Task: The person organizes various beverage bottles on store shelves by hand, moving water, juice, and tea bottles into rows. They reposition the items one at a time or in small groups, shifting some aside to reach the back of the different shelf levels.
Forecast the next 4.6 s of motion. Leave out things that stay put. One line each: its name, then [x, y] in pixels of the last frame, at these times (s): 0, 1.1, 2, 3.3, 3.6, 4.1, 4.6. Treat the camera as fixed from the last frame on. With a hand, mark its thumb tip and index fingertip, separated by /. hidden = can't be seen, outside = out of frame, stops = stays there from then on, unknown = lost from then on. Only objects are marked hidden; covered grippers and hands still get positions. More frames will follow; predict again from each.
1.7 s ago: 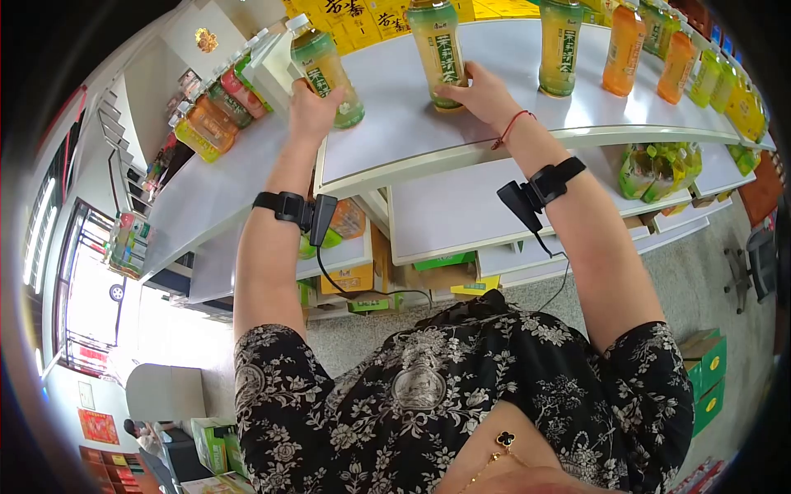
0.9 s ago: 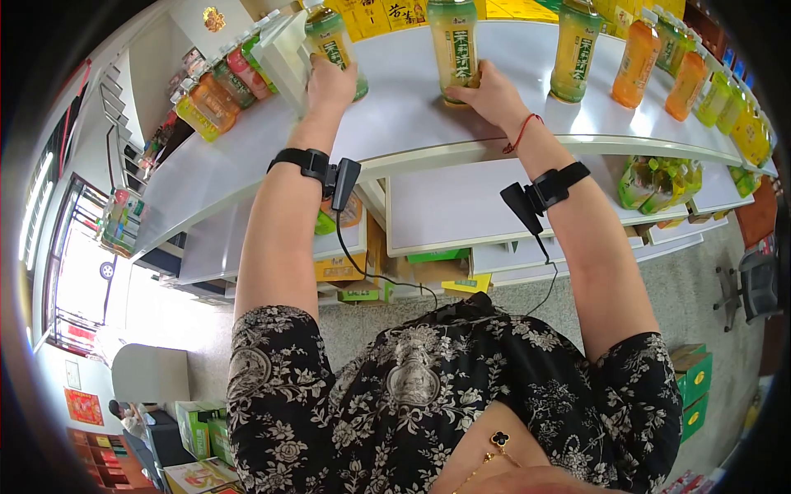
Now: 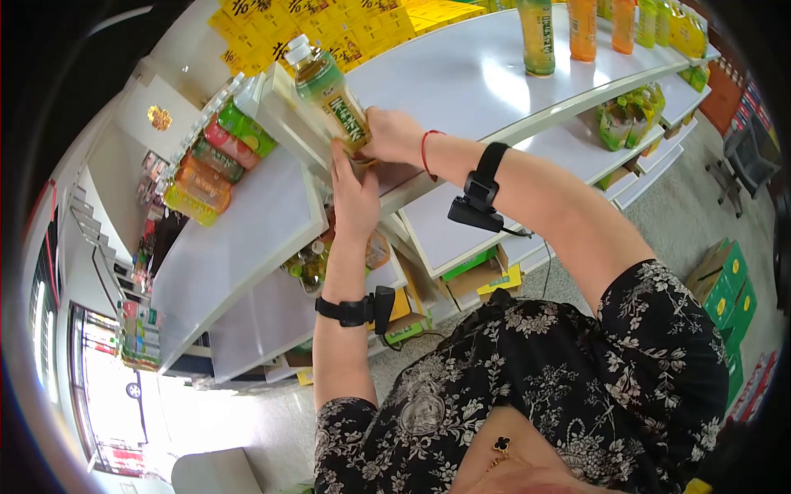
green jasmine tea bottle: [334, 104] [332, 107] hidden [433, 61] [433, 61] [433, 61] hidden
green jasmine tea bottle: [536, 32] [510, 38] [337, 117] [307, 155] stops
orange drink bottle: [582, 25] [582, 25] [582, 25] [546, 25] [526, 24] [427, 75] [377, 106]
left hand: [368, 169]/[336, 143] [370, 163]/[336, 142] [352, 172]/[333, 150] [575, 66]/[536, 43] [559, 47]/[520, 41] [457, 79]/[420, 83] [411, 110]/[366, 126]
right hand: [357, 157]/[375, 130] [500, 69]/[513, 59] [360, 174]/[370, 134] [558, 61]/[562, 48] [543, 74]/[543, 58] [624, 31]/[634, 24] [619, 40]/[614, 33]

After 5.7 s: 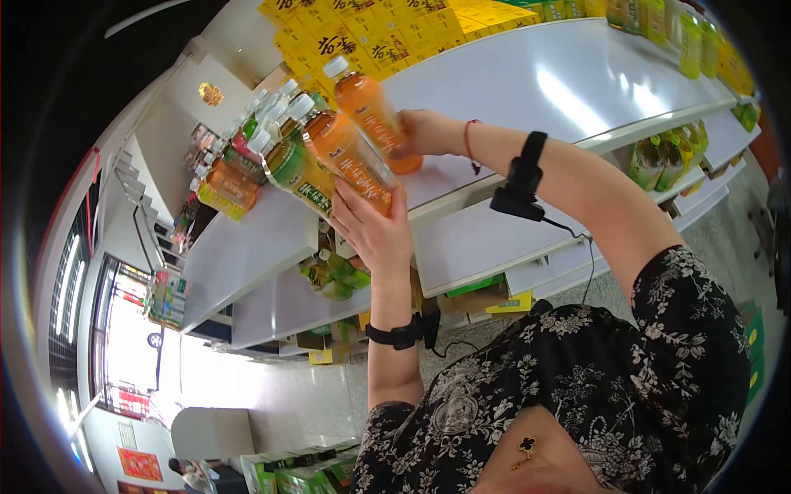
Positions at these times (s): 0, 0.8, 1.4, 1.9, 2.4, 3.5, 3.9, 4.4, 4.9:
orange drink bottle: [350, 158] [366, 152] [360, 138] stops
lime-green drink bottle: [690, 44] [690, 44] [690, 44] [690, 44] [682, 36] [429, 106] [414, 101] [438, 87] [438, 80]
lime-green drink bottle: [709, 49] [709, 49] [709, 49] hidden hidden hidden [674, 29] [528, 40] [503, 50]
left hand: [400, 190]/[335, 179] [402, 184]/[345, 171] [586, 99]/[568, 52] [696, 74]/[666, 41] [695, 54]/[671, 35] [458, 112]/[422, 114] [447, 110]/[396, 114] [464, 108]/[425, 91] [480, 109]/[401, 85]
right hand: [392, 157]/[398, 129] [413, 160]/[400, 123] [710, 79]/[709, 73] [706, 58]/[713, 56] [704, 62]/[710, 60] [701, 61]/[703, 60] [645, 60]/[641, 50] [517, 95]/[522, 76] [496, 111]/[494, 85]

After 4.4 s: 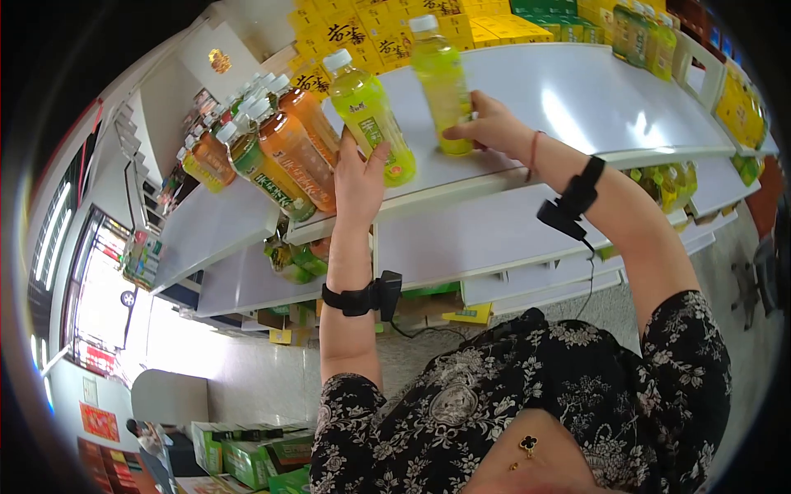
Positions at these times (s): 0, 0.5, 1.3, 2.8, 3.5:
lime-green drink bottle: [372, 122] [365, 120] [367, 124] [469, 117] hidden
lime-green drink bottle: [444, 89] [411, 101] [379, 95] [487, 91] hidden
left hand: [391, 142]/[364, 123] [403, 145]/[334, 123] [398, 145]/[340, 123] [523, 170]/[482, 142] [726, 213]/[728, 190]
right hand: [449, 131]/[466, 111] [419, 147]/[431, 119] [382, 142]/[381, 129] [673, 186]/[667, 162] [750, 352]/[749, 349]

